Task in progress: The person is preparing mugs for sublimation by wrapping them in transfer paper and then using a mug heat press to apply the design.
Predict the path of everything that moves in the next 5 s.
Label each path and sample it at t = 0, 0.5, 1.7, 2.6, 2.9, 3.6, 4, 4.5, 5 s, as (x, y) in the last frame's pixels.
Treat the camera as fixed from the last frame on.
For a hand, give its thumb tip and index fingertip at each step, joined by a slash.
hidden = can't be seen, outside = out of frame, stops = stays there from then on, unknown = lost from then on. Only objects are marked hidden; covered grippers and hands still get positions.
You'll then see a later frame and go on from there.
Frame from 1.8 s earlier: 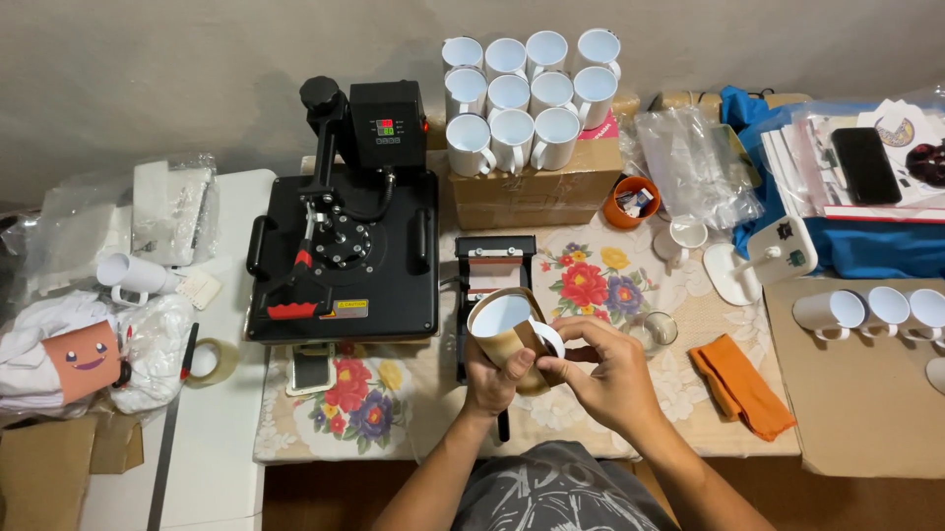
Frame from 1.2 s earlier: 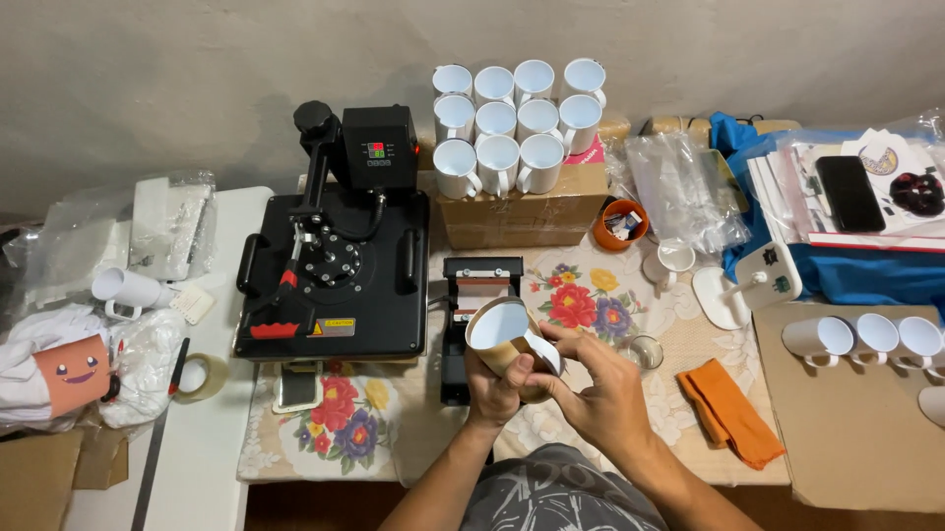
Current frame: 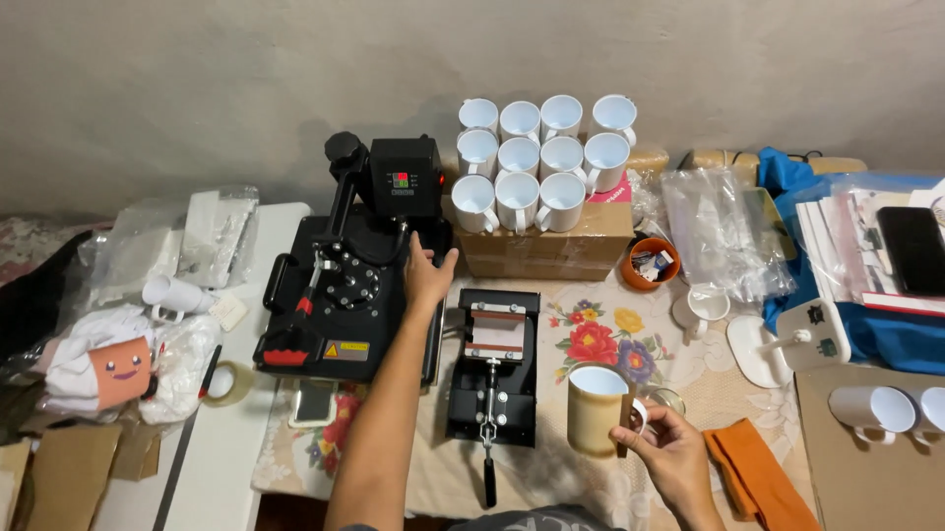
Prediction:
white mug wrapped in brown paper: (600, 412) (577, 450) (562, 343) (538, 337) (535, 337) (527, 333) (519, 332) (514, 333) (505, 333)
left hand: (453, 251)/(413, 232) (448, 227)/(411, 196) (504, 468)/(486, 464) (504, 463)/(500, 469) stops
right hand: (616, 433)/(633, 426) (590, 475)/(606, 472) (568, 358)/(585, 350) (553, 348)/(546, 342) (551, 345)/(542, 343) (535, 347)/(537, 343) (526, 349)/(530, 337) (515, 350)/(526, 340) (505, 348)/(520, 338)

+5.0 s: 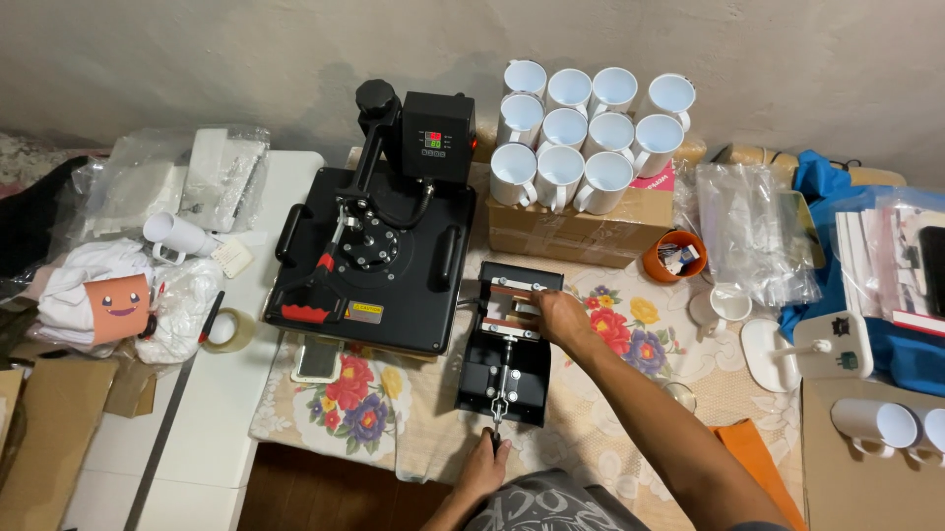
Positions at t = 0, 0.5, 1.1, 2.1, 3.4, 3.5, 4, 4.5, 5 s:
black mug press lever handle: (495, 444) (496, 444) (495, 442) (507, 373) (504, 314) (505, 314) (511, 320) stops
clear drinking glass: (681, 397) (681, 397) (681, 397) (681, 397) (674, 411) (675, 408) (667, 397) (633, 352) (667, 483)
left hand: (510, 438)/(501, 439) (509, 439)/(502, 440) (510, 438)/(501, 441) (518, 381)/(511, 362) (523, 302)/(520, 312) (523, 304)/(522, 323) (520, 308)/(519, 335) stops
right hand: (521, 323)/(538, 314) (511, 320)/(525, 313) (505, 318)/(517, 308) (563, 394)/(570, 382) (630, 415)/(687, 413) (631, 414)/(693, 408) (630, 394)/(684, 381) (586, 364)/(644, 312) (555, 469)/(659, 363)

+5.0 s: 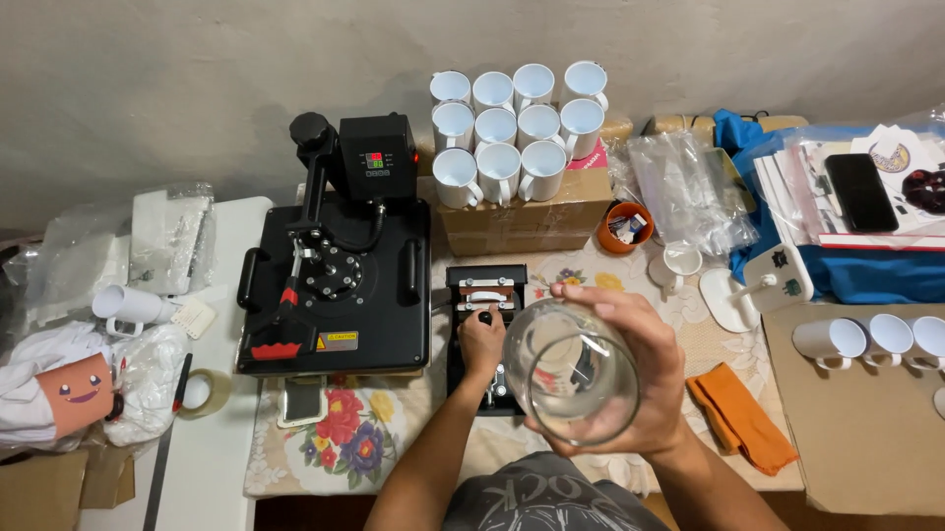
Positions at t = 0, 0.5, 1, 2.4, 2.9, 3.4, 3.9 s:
clear drinking glass: (573, 375) (563, 518) (616, 513) (669, 469) (673, 465) (675, 453) (662, 461)
right hand: (535, 434)/(601, 312) outside/(702, 489) outside/(696, 502) outside/(789, 424) outside/(792, 415) outside/(795, 407) outside/(743, 476)

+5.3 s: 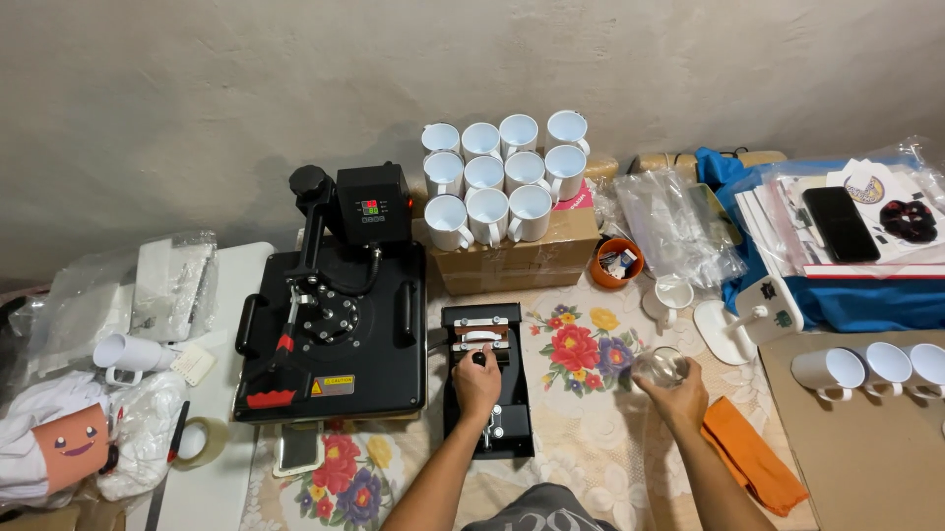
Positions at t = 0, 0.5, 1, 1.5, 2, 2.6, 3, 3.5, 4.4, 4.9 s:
folded orange cloth: (753, 456) (753, 456) (753, 456) (753, 456) (737, 445) (610, 463) (525, 423) (509, 426) (508, 422) (531, 417)
right hand: (634, 374)/(680, 359) (640, 370)/(687, 367) (638, 370)/(714, 371) (717, 408)/(761, 423) (737, 459)/(763, 436) (611, 460)/(631, 457) (511, 449)/(532, 377) (508, 429)/(506, 400) (513, 433)/(506, 409) (627, 273)/(612, 222)

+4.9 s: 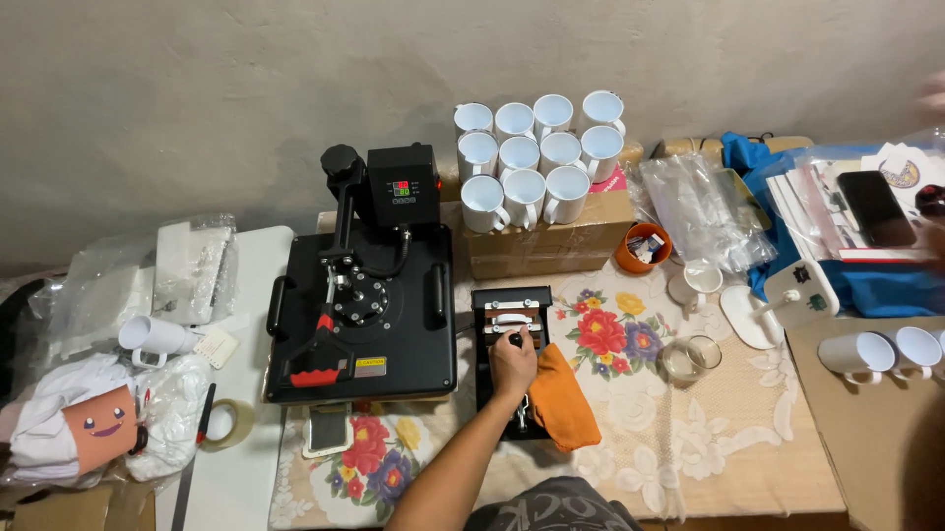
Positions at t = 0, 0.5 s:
right hand: (691, 245)/(680, 194) (730, 221)/(723, 167)

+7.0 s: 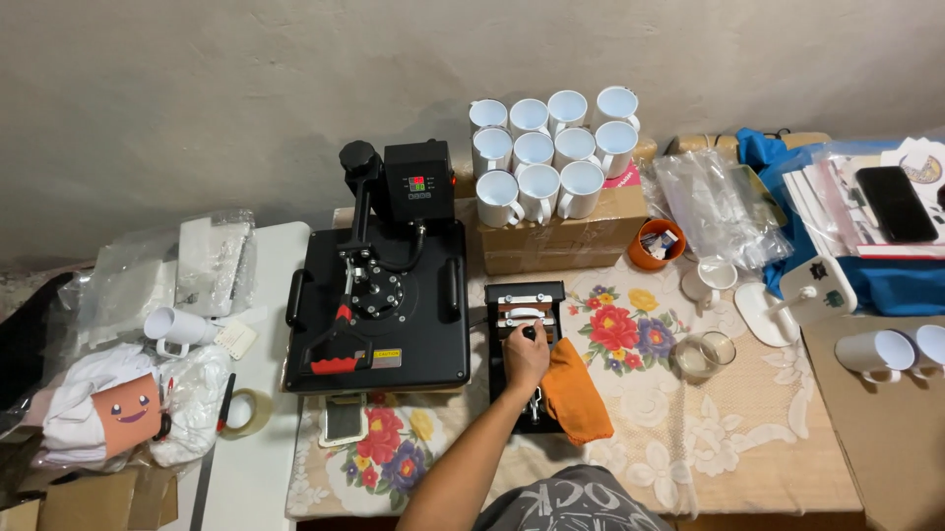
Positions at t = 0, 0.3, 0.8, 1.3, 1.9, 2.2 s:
folded orange cloth: (576, 392) (568, 390) (545, 395) (569, 383) (553, 401) (552, 399)
right hand: (776, 408)/(830, 389) (561, 423)/(563, 375) (550, 406)/(548, 391) (551, 413)/(546, 377) (551, 415)/(535, 362) (555, 402)/(540, 359)

